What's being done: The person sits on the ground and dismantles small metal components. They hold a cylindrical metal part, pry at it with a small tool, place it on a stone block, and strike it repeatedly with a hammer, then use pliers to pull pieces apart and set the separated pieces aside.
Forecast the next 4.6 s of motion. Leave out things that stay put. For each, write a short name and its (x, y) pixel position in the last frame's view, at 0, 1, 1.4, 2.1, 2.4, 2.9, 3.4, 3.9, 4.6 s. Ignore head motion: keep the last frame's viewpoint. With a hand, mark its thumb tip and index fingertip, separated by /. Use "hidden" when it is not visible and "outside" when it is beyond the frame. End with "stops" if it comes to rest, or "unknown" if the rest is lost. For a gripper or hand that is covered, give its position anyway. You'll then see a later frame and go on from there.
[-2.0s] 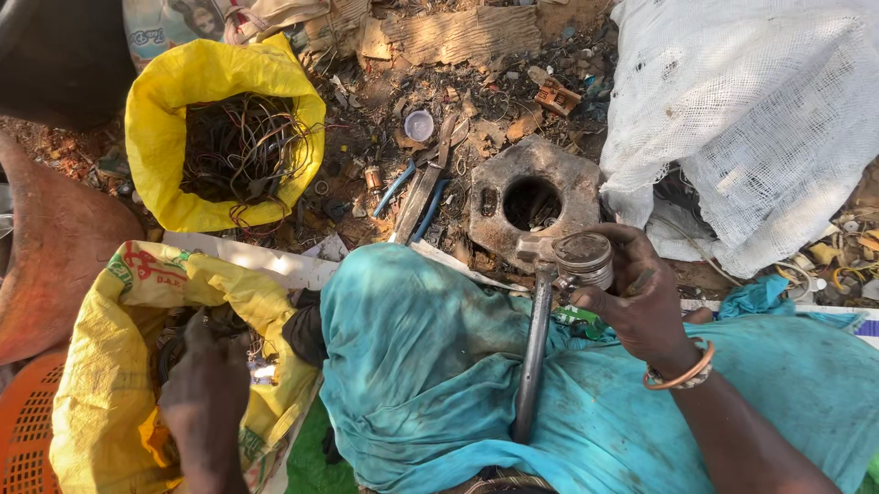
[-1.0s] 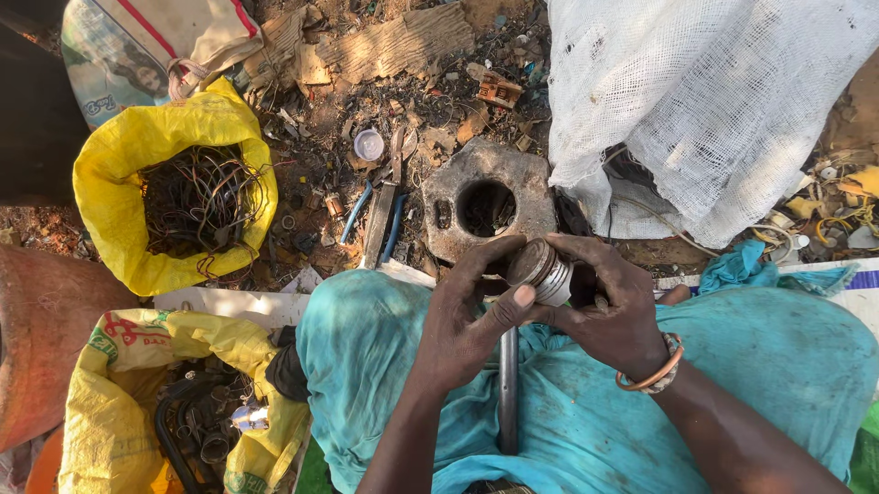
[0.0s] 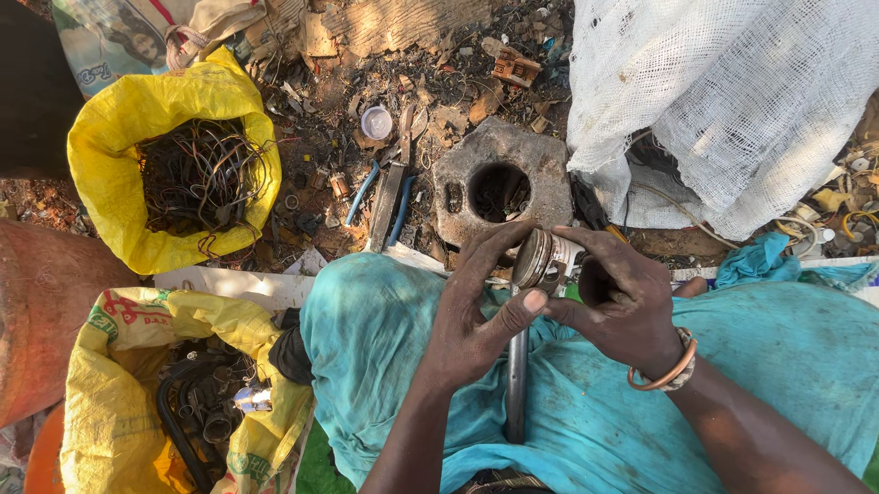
grooved cylindrical metal piston: (545, 261) (496, 280) (499, 281) (497, 286) (496, 283) (506, 278) (510, 285) stops
green-handled screwdriver: hidden (691, 335) (691, 333) (685, 339) (681, 347) (681, 337) (694, 304) (676, 311) (683, 307)
left hand: (545, 301)/(526, 226) (547, 308)/(516, 254) (547, 318)/(514, 251) (546, 306)/(515, 261) (551, 301)/(514, 262) (536, 297)/(512, 248) (543, 329)/(512, 252) (531, 320)/(512, 246) (540, 312)/(517, 256)
right hand: (536, 303)/(557, 224) (546, 306)/(545, 282) (543, 313)/(540, 290) (539, 311)/(539, 288) (553, 311)/(545, 279) (551, 302)/(551, 265) (533, 324)/(575, 281) (515, 348)/(560, 289) (535, 326)/(562, 292)

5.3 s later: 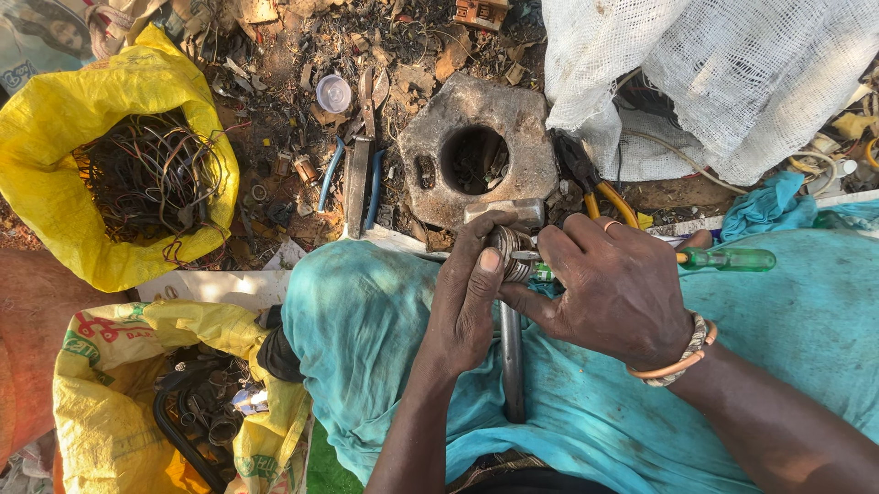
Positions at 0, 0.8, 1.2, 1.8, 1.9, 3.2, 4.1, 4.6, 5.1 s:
grooved cylindrical metal piston: (511, 255) (495, 272) (488, 263) (512, 259) (514, 257) (488, 240) (618, 188) (673, 156) (611, 172)
green-handled screwdriver: (695, 258) (691, 274) (695, 275) (693, 280) (698, 282) (680, 213) hidden hidden (538, 248)
left hand: (492, 253)/(511, 218) (473, 288)/(510, 239) (527, 294)/(506, 225) (495, 265)/(512, 217) (496, 263)/(511, 217) (445, 238)/(488, 207) (579, 234)/(527, 208) (564, 251)/(528, 242) (490, 204)/(471, 224)
right hand: (501, 295)/(555, 258) (532, 285)/(538, 261) (541, 278)/(534, 244) (505, 306)/(570, 260) (508, 304)/(568, 260) (567, 239)/(559, 219) (629, 192)/(616, 174) (609, 172)/(669, 127) (595, 185)/(634, 125)

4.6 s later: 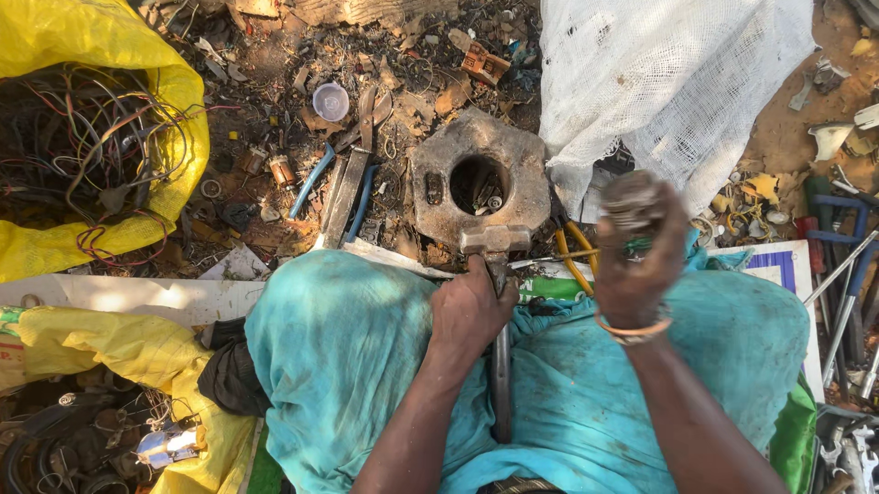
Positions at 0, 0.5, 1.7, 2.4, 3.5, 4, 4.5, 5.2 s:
grooved cylindrical metal piston: (633, 204) (570, 216) (615, 197) (684, 192) (729, 199) (560, 216) (706, 202) (620, 188)
left hand: (513, 285)/(480, 275) (460, 235)/(434, 253) (548, 402)/(537, 400) (560, 375)/(554, 366) (563, 371)/(558, 362) (568, 372)/(561, 359) (565, 372)/(562, 359) (563, 376)/(557, 366)
right hand: (583, 212)/(630, 183) (555, 226)/(591, 181) (581, 218)/(632, 179) (675, 227)/(704, 188) (665, 234)/(733, 188) (559, 222)/(589, 188) (665, 226)/(757, 176) (643, 231)/(641, 202)

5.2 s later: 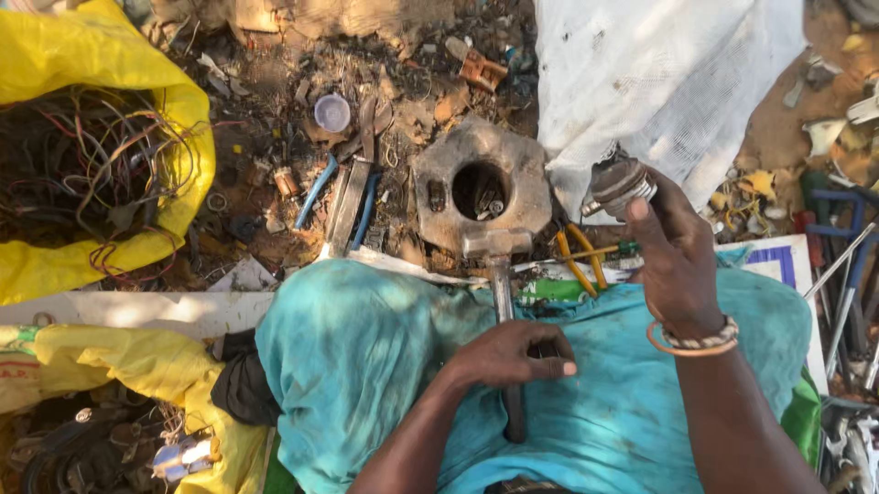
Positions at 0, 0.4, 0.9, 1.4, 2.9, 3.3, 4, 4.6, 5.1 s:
grooved cylindrical metal piston: (621, 188) (566, 219) (635, 190) (690, 203) (581, 209) (549, 213) (577, 204) (575, 225) (525, 271)
left hand: (571, 374)/(565, 365) (570, 370)/(567, 357) (573, 370)/(567, 356) (573, 373)/(567, 359) (569, 371)/(563, 355) (573, 367)/(569, 353) (574, 368)/(566, 355) (543, 310)/(543, 307) (532, 303)/(519, 244)
right hand: (645, 229)/(642, 200) (554, 225)/(586, 187) (606, 215)/(649, 177) (647, 236)/(718, 197) (569, 218)/(605, 186) (560, 219)/(590, 188) (560, 218)/(610, 176) (591, 236)/(572, 216) (543, 299)/(544, 246)

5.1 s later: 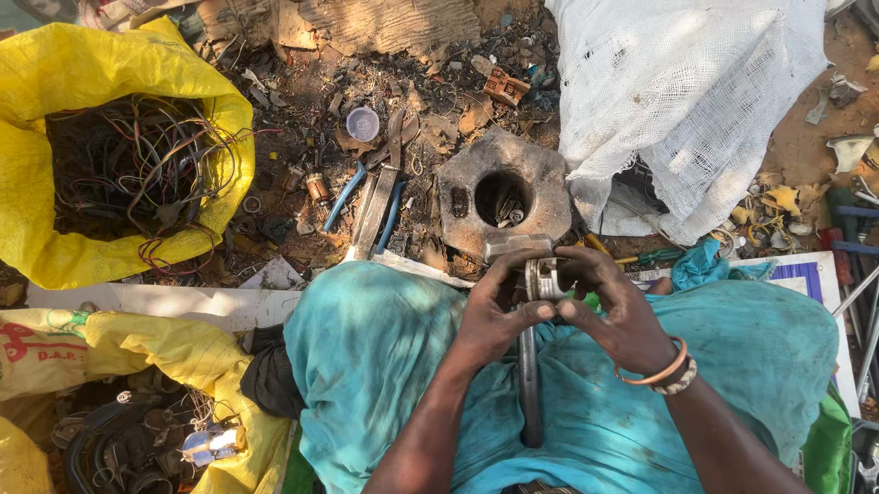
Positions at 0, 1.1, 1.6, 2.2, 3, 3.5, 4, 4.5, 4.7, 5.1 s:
grooved cylindrical metal piston: (545, 280) (540, 293) (498, 268) (483, 260) (507, 262) (508, 263) (507, 282) (469, 260) (459, 220) (469, 221)
metal-handled hammer: (527, 342) (527, 342) (527, 342) (527, 342) (527, 342) (527, 342) (527, 342) (527, 342) (527, 342) (513, 311)
yellow-handled pliers: (592, 244) (592, 244) (598, 259) (619, 241) (563, 294) (553, 299) (537, 311) (610, 225) (620, 223) (612, 230)
left hand: (552, 311)/(540, 253) (558, 328)/(542, 268) (519, 289)/(493, 245) (487, 269)/(478, 239) (536, 285)/(500, 238) (534, 281)/(501, 238) (496, 257)/(507, 263) (495, 258)/(471, 239) (486, 240)/(457, 201) (487, 239)/(473, 190)
right hand: (563, 308)/(564, 256) (569, 306)/(575, 282) (572, 248)/(598, 232) (584, 249)/(602, 231) (560, 311)/(563, 274) (545, 313)/(552, 283) (540, 311)/(550, 285) (618, 234)/(616, 205) (613, 233)/(632, 196) (504, 316)/(505, 296)

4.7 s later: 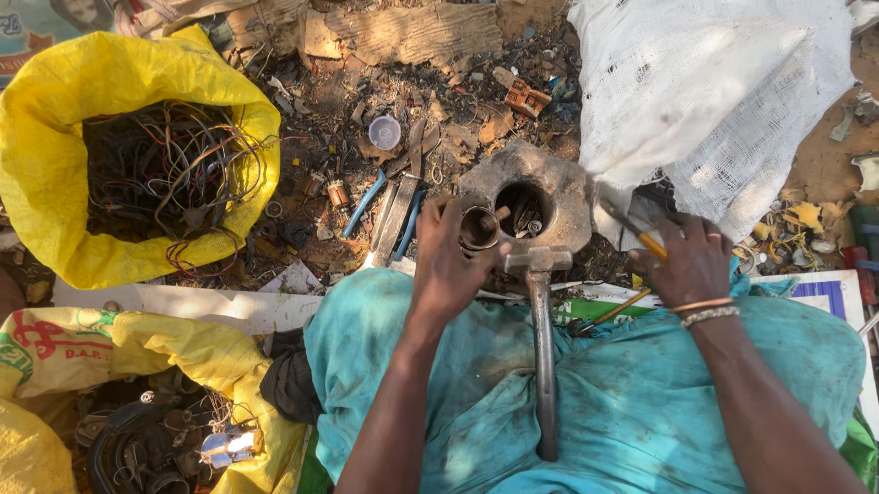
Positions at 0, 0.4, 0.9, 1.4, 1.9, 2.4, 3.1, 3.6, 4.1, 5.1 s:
grooved cylindrical metal piston: (478, 229) (487, 230) (471, 228) (494, 222) (496, 219) (499, 216) (500, 216) (491, 216) (502, 217) (512, 214)
metal-handled hammer: (543, 333) (543, 332) (568, 337) (570, 337) (560, 291) (542, 257) (527, 231) (516, 227) (513, 227) (498, 206)
left hand: (504, 250)/(476, 211) (503, 248)/(491, 200) (494, 236)/(458, 197) (510, 251)/(500, 196) (506, 242)/(483, 200) (518, 242)/(491, 195) (519, 239)/(486, 193) (519, 236)/(485, 196) (520, 236)/(492, 187) (515, 238)/(480, 172)
right hand: (630, 245)/(650, 209) (519, 326)/(519, 306) (557, 318)/(546, 311) (567, 314)/(551, 300) (567, 298)/(571, 250) (564, 278)/(586, 219) (546, 247)/(553, 191) (545, 247)/(550, 203) (546, 249)/(549, 196) (537, 226)/(536, 158)

